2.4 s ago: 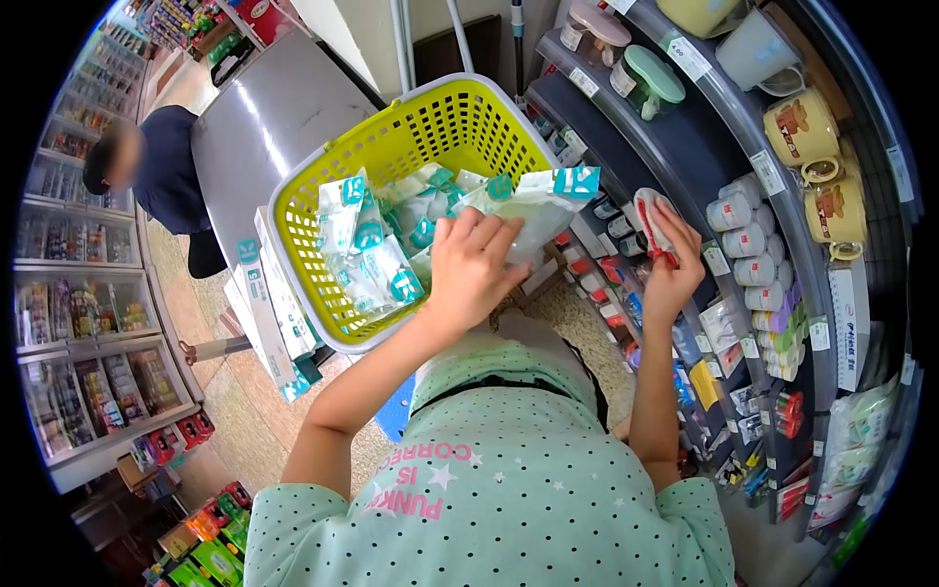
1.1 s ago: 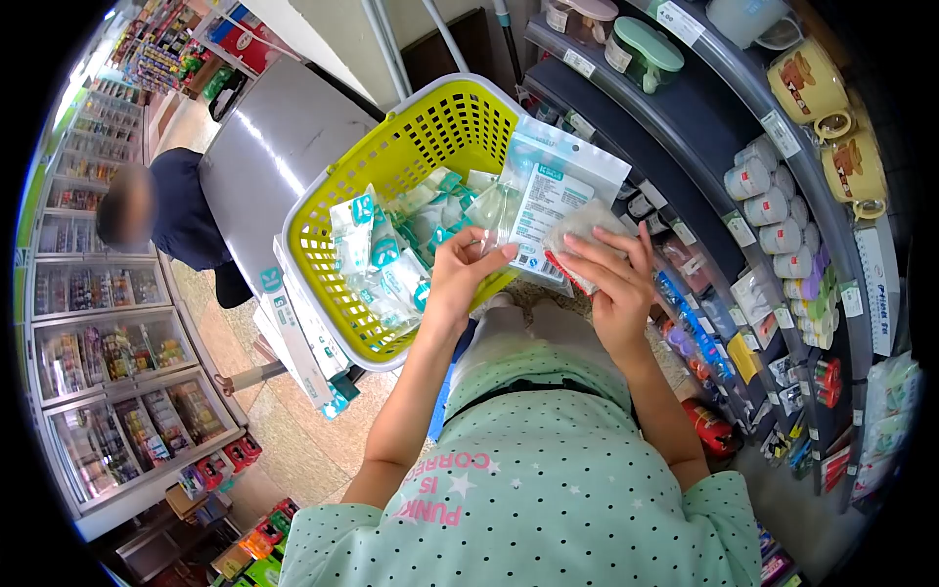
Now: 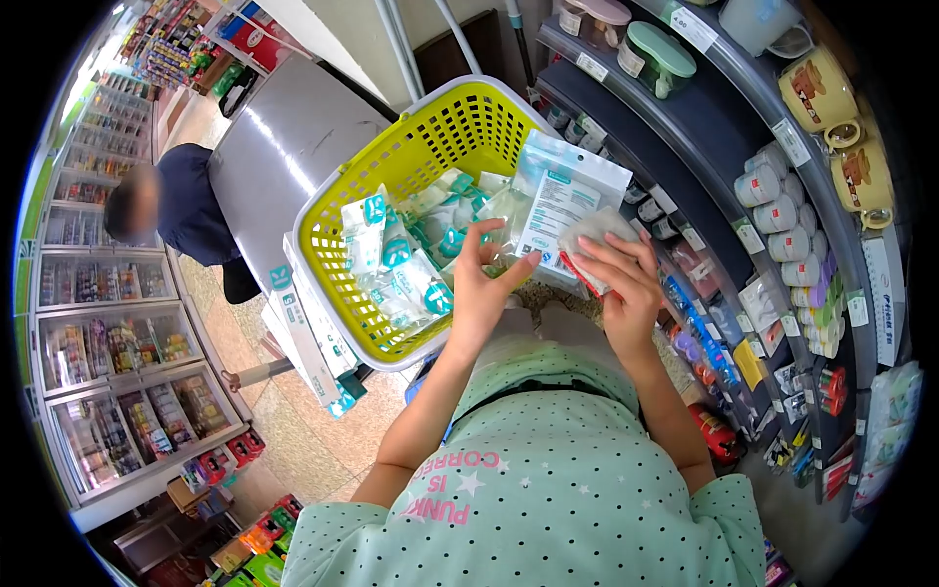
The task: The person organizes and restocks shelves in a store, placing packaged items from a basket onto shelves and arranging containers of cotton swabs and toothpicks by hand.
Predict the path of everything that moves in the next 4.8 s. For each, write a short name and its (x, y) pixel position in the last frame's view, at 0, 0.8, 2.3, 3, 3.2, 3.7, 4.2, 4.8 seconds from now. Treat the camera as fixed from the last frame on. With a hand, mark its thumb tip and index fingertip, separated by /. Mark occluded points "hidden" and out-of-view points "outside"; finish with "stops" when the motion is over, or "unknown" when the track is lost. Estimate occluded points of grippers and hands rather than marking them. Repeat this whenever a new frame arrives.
clear and teal KOHLAYS packet: (565, 205) (606, 198) (577, 208) (587, 201) (587, 203) (582, 201) (586, 209) (582, 203)
white and red wiping cloth: (594, 247) (534, 197) (642, 144) (587, 236) (590, 257) (610, 229) (608, 264) (627, 229)
left hand: (537, 259)/(507, 226) (534, 232)/(522, 220) (537, 232)/(521, 228) (540, 233)/(521, 232) (539, 233)/(520, 233) (535, 264)/(550, 225) (543, 278)/(558, 237) (545, 275)/(571, 235)
right hand: (605, 272)/(575, 259) (526, 219)/(505, 215) (661, 162)/(628, 139) (588, 262)/(561, 240) (595, 288)/(565, 276) (613, 255)/(583, 246) (598, 297)/(580, 294) (632, 255)/(609, 247)

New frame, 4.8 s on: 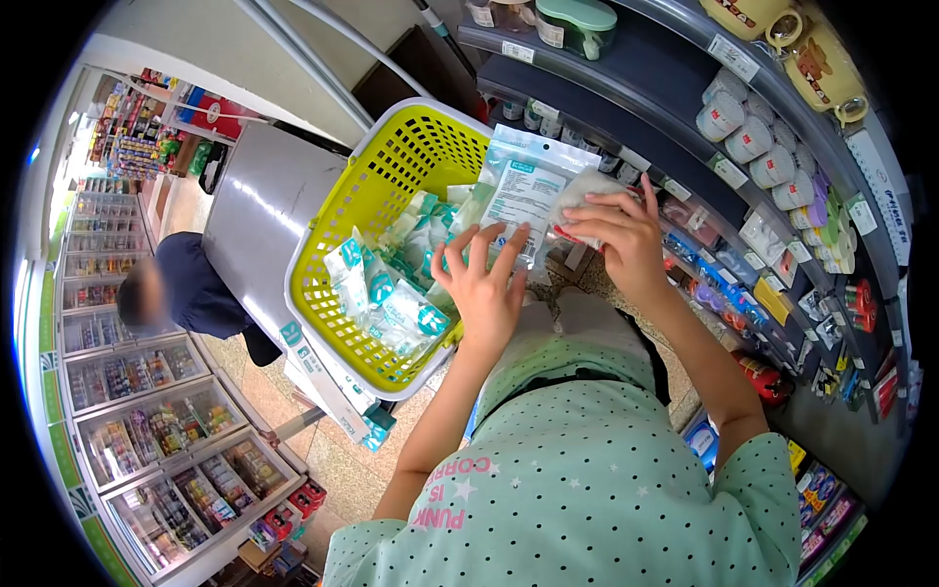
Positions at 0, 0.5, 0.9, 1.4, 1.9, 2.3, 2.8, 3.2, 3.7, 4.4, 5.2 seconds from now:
clear and teal KOHLAYS packet: (530, 194) (520, 211) (522, 238) (521, 238) (520, 238) (521, 232) (380, 286) (367, 272) (415, 234) (646, 258) (839, 398)
white and red wiping cloth: (584, 205) (595, 154) (523, 159) (596, 203) (574, 199) (630, 246) (498, 211) (480, 248) (496, 247) (530, 246) hidden
left hand: (516, 275)/(525, 230) (502, 288)/(514, 246) (495, 314)/(513, 271) (490, 311)/(506, 265) (487, 312)/(503, 267) (486, 313)/(500, 267) (395, 333)/(359, 311) (372, 342)/(360, 330) (415, 329)/(392, 288) (577, 317)/(582, 271) (805, 420)/(821, 389)
right hand: (598, 230)/(569, 230) (621, 172)/(580, 159) (529, 178)/(507, 182) (601, 229)/(580, 228) (577, 225)/(552, 216) (654, 258)/(619, 251) (532, 220)/(488, 224) (505, 248)/(459, 238) (473, 281)/(473, 244) (670, 332)/(694, 298) (802, 450)/(830, 432)

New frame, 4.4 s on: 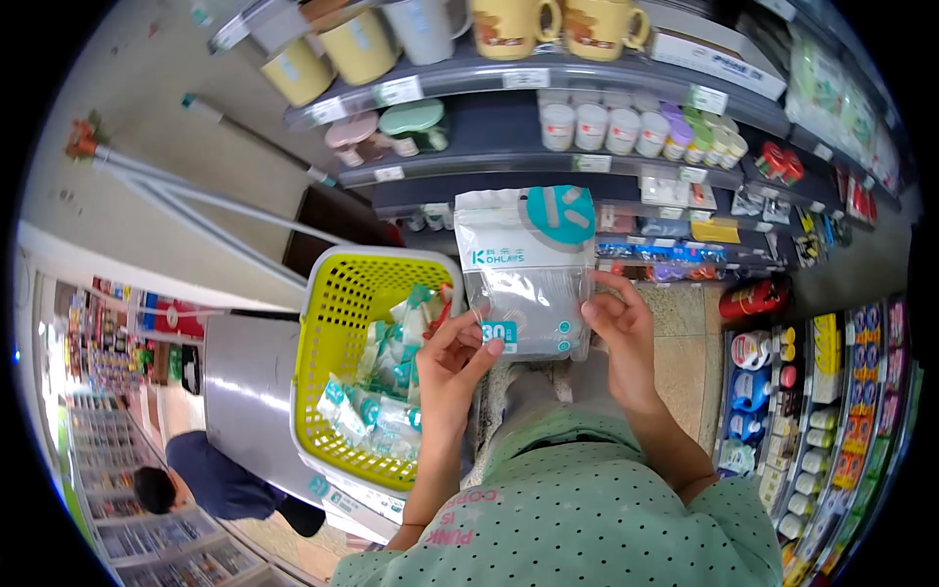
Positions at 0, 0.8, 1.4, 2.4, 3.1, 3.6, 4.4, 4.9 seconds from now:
clear and teal KOHLAYS packet: (527, 271) (818, 245) (852, 258) (831, 182) (825, 185) (849, 196) (857, 257) (869, 259)
left hand: (501, 344)/(487, 309) (783, 288)/(777, 254) (826, 285)/(822, 261) (818, 194)/(815, 175) (818, 188)/(810, 182) (839, 200)/(832, 190) (814, 166)/(811, 153) (805, 150)/(804, 154)
right hand: (580, 310)/(588, 274) (804, 312)/(819, 276) (838, 311)/(850, 297) (839, 208)/(837, 189) (828, 198)/(827, 186) (851, 211)/(846, 207) (852, 283)/(849, 279) (860, 285)/(861, 282)

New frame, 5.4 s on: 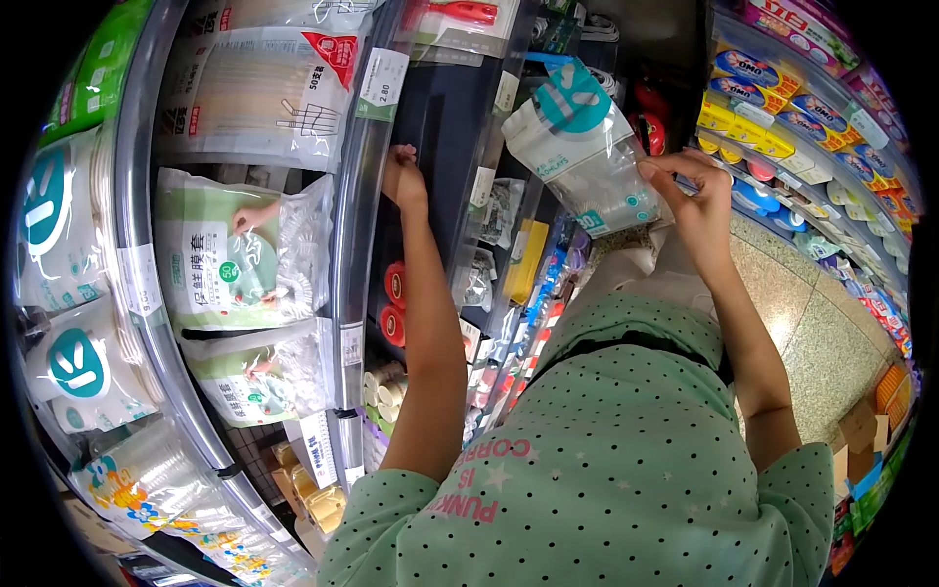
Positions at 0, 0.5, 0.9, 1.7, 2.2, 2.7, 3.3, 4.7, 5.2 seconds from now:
clear and teal KOHLAYS packet: (582, 147) (576, 141) (490, 126) (432, 155) stops
left hand: (401, 153)/(410, 147) (408, 150)/(416, 146) (397, 176)/(386, 162) (458, 191)/(445, 181) (465, 195)/(436, 188) (438, 218)/(433, 206) (158, 528)/(87, 450) unknown
right hand: (647, 170)/(645, 163) (640, 159)/(638, 153) (556, 120)/(548, 117) (445, 116)/(439, 116) (452, 111)/(441, 102) (481, 126)/(506, 137) (626, 129)/(621, 167) (636, 180)/(634, 214) (630, 192)/(633, 221)

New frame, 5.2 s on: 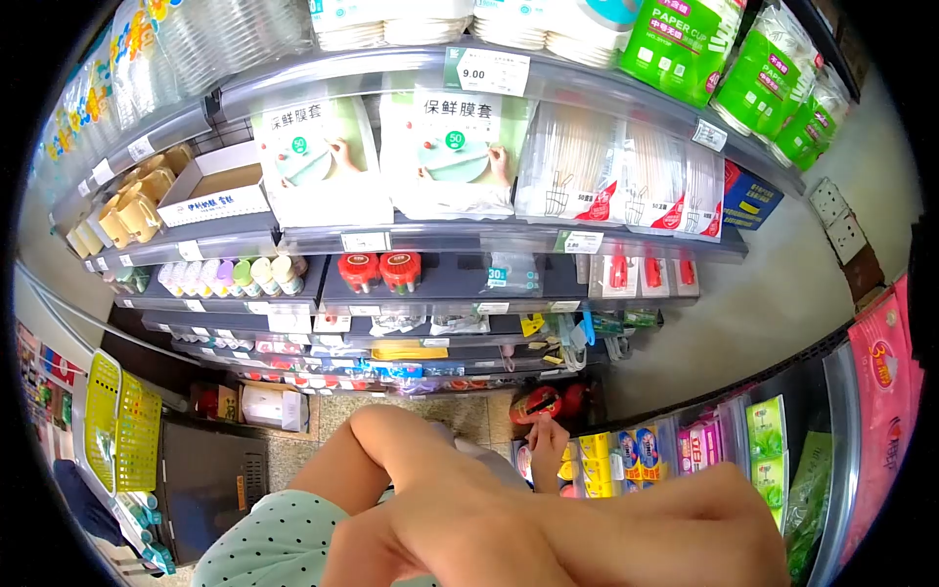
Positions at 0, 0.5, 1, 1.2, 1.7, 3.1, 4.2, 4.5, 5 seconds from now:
left hand: outside (493, 553)/(685, 474) (470, 415)/(469, 416) (451, 398)/(443, 412) (369, 386)/(362, 405) (200, 425)/(201, 424) (150, 357)/(151, 354) (137, 354)/(138, 352) (108, 366)/(107, 365)
right hand: (545, 413)/(522, 422) (539, 417)/(519, 424) (510, 407)/(511, 400) (486, 402)/(488, 391) (418, 390)/(424, 378) (209, 423)/(210, 410) (140, 343)/(141, 333) (136, 344)/(137, 335) (123, 352)/(123, 344)

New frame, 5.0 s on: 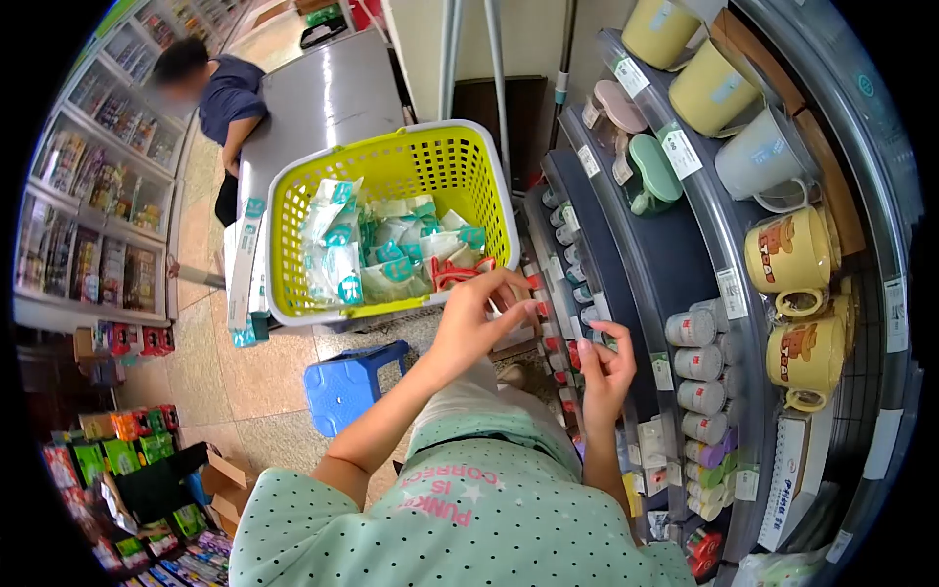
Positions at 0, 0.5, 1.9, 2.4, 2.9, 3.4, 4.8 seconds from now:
round tub of cotton swabs: hidden hidden hidden (737, 322) (737, 322) hidden (685, 300)
left hand: (530, 305)/(526, 290) (595, 293)/(599, 283) (659, 349)/(675, 322) (677, 349)/(694, 314) (722, 298)/(726, 281) (743, 318)/(761, 306) (674, 309)/(698, 278)
right hand: (579, 341)/(590, 326) (591, 296)/(603, 287) (623, 423)/(633, 423) (669, 395)/(692, 399) (682, 385)/(705, 385) (663, 393)/(685, 392) (653, 391)/(674, 386)

